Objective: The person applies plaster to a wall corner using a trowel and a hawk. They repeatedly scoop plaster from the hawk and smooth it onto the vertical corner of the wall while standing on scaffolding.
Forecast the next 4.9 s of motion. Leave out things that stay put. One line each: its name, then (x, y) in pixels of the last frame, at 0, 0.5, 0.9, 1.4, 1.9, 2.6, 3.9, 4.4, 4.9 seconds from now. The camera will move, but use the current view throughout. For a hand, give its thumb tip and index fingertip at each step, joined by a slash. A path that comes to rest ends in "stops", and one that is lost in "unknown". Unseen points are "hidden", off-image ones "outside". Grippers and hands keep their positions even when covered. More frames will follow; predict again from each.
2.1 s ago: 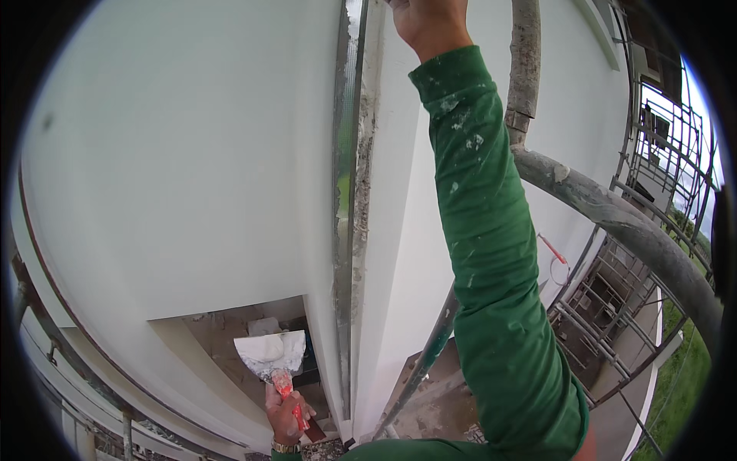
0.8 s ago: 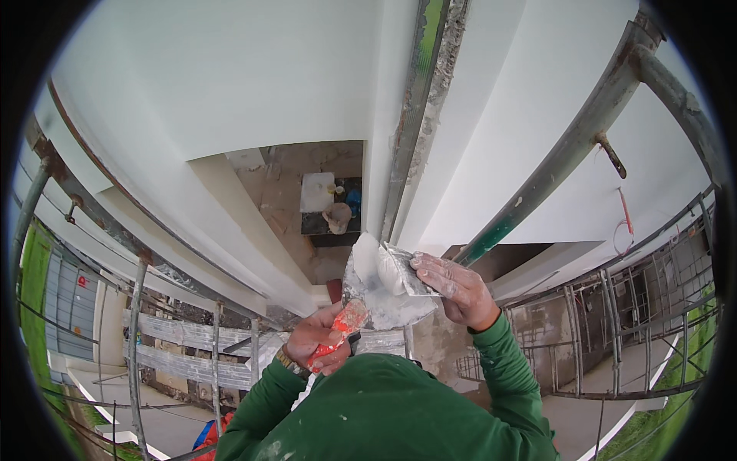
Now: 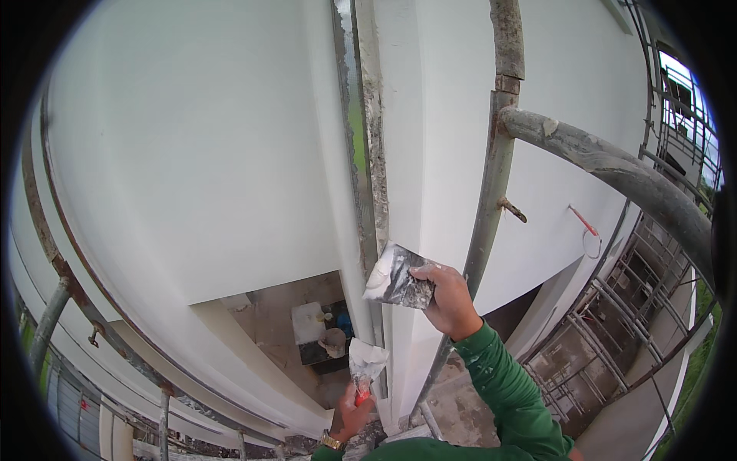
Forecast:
wide putty knife with red handle: (365, 372) (338, 379) (312, 389) (313, 391) (326, 385) (336, 382) (343, 337) (365, 365) (370, 382)
flat rectangular metal scraper: (400, 278) outside hidden hidden hidden hidden (400, 308) (421, 300) (404, 353)
left hand: (372, 399)/(364, 380) (349, 403)/(343, 392) (329, 409)/(321, 400) (330, 412)/(321, 401) (341, 408)/(334, 399) (350, 403)/(344, 399) (360, 365)/(350, 344) (366, 394)/(368, 373) (365, 406)/(372, 399)
right hand: (419, 270)/(411, 269) outside outside outside outside outside (423, 303)/(409, 299) (438, 314)/(425, 300) (437, 361)/(416, 351)

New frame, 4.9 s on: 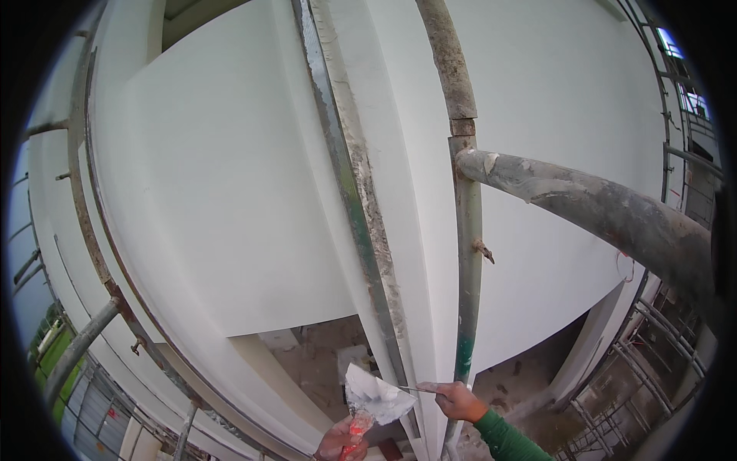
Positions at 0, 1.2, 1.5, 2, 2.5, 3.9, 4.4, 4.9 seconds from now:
flat rectangular metal scraper: (412, 388) (405, 384) (408, 348) (363, 88) hidden hidden hidden hidden
left hand: (360, 428)/(368, 424) (373, 420)/(368, 410) (380, 422)/(375, 399) (377, 424)/(373, 405) (370, 438)/(368, 422) (352, 432)/(359, 416) (358, 437)/(367, 421) (352, 438)/(364, 421)
right hand: (443, 398)/(424, 388) (423, 381)/(415, 382) (425, 340)/(416, 339) (368, 71)/(378, 75) (329, 73)/(334, 69) (376, 80)/(363, 83) (377, 74)/(364, 77) (388, 62)/(384, 59)

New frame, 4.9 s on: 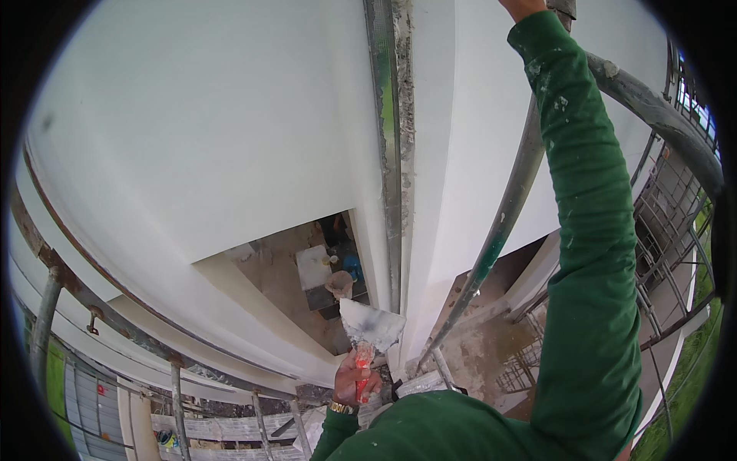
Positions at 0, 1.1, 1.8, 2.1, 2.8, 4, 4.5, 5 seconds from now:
wide putty knife with red handle: (367, 339) (413, 344) (404, 339) (409, 328) (409, 320) (397, 324) stops
flat rectangular metal scraper: hidden (452, 300) (434, 309) (435, 202) hidden hidden hidden hidden
left hand: (366, 369)/(372, 344) (397, 362)/(409, 348) (407, 354)/(401, 326) (404, 358)/(402, 332) (405, 345)/(402, 319) (394, 352)/(390, 327) (391, 358)/(386, 340) (391, 354)/(386, 342)
right hand: outside (464, 310)/(455, 300) (448, 310)/(442, 303) (450, 208)/(442, 196) outside outside unknown

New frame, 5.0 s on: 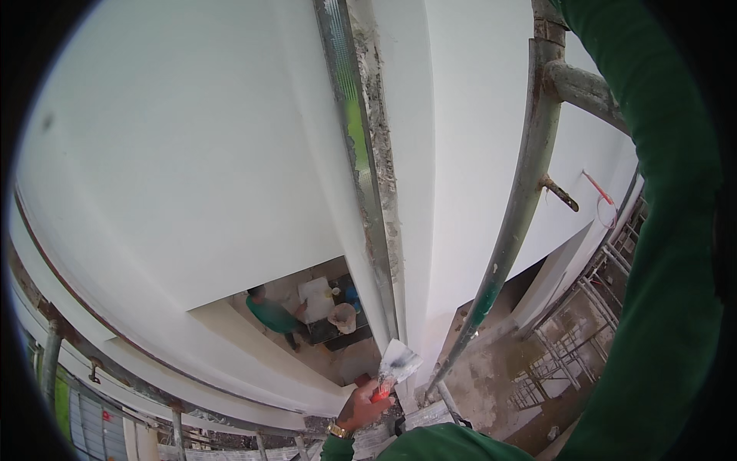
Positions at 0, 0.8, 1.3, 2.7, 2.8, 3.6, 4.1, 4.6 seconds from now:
wide putty knife with red handle: (393, 371) (367, 391) outside outside outside outside outside outside
flat rectangular metal scraper: hidden (343, 110) (371, 316) (312, 444) (313, 444) outside outside outside
left hand: (390, 399)/(386, 387) (380, 410)/(373, 401) outside outside outside outside outside outside
right hand: outside (331, 104)/(317, 88) (383, 314)/(380, 312) (307, 445)/(302, 443) (308, 445)/(304, 443) outside outside outside

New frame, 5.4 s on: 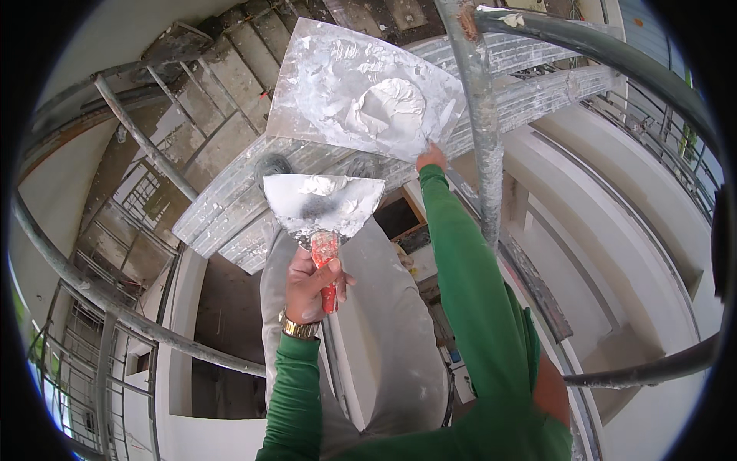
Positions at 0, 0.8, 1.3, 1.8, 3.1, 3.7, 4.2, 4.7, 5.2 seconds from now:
wide putty knife with red handle: (324, 226) (295, 231) (387, 400) hidden outside outside outside outside outside
flat rectangular metal scraper: (427, 143) (393, 142) (527, 366) (598, 460) outside outside outside hidden hidden
left hand: (336, 263)/(335, 244) (300, 262)/(306, 252) (347, 447)/(369, 402) unknown
right hand: (428, 153)/(434, 142) (401, 155)/(399, 147) (522, 387)/(538, 366) outside/(595, 459) outside outside outside unknown

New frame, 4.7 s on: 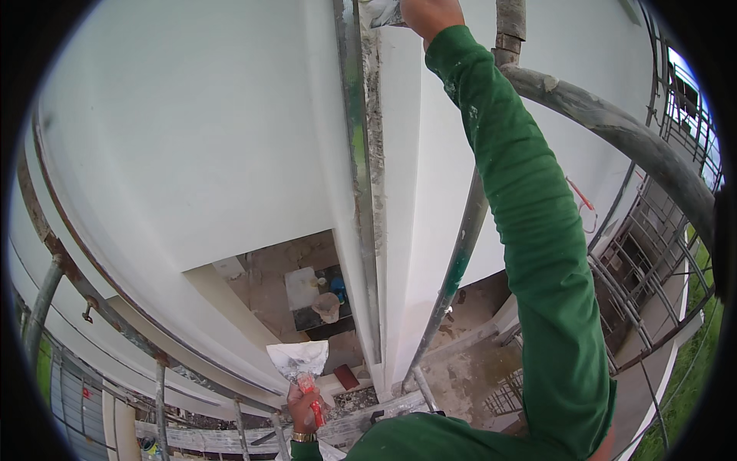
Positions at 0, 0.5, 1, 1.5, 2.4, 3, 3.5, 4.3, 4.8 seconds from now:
wide putty knife with red handle: (302, 370) (277, 384) (306, 367) (315, 363) (330, 341) (366, 328) (380, 342) (367, 339) (355, 345)
flat rectangular metal scraper: (386, 13) hidden hidden hidden (424, 39) (409, 310) (426, 301) (398, 290) (389, 31)
left hand: (315, 389)/(310, 379) (294, 402)/(287, 392) (314, 387)/(311, 374) (325, 382)/(321, 368) (341, 366)/(334, 352) (372, 355)/(364, 335) (366, 372)/(379, 353) (371, 358)/(362, 337) (369, 368)/(361, 358)
right hand: (404, 1)/(400, 6) outside outside outside (424, 44)/(415, 43) (418, 311)/(410, 304) (432, 313)/(420, 297) (412, 281)/(402, 280) (415, 11)/(418, 20)

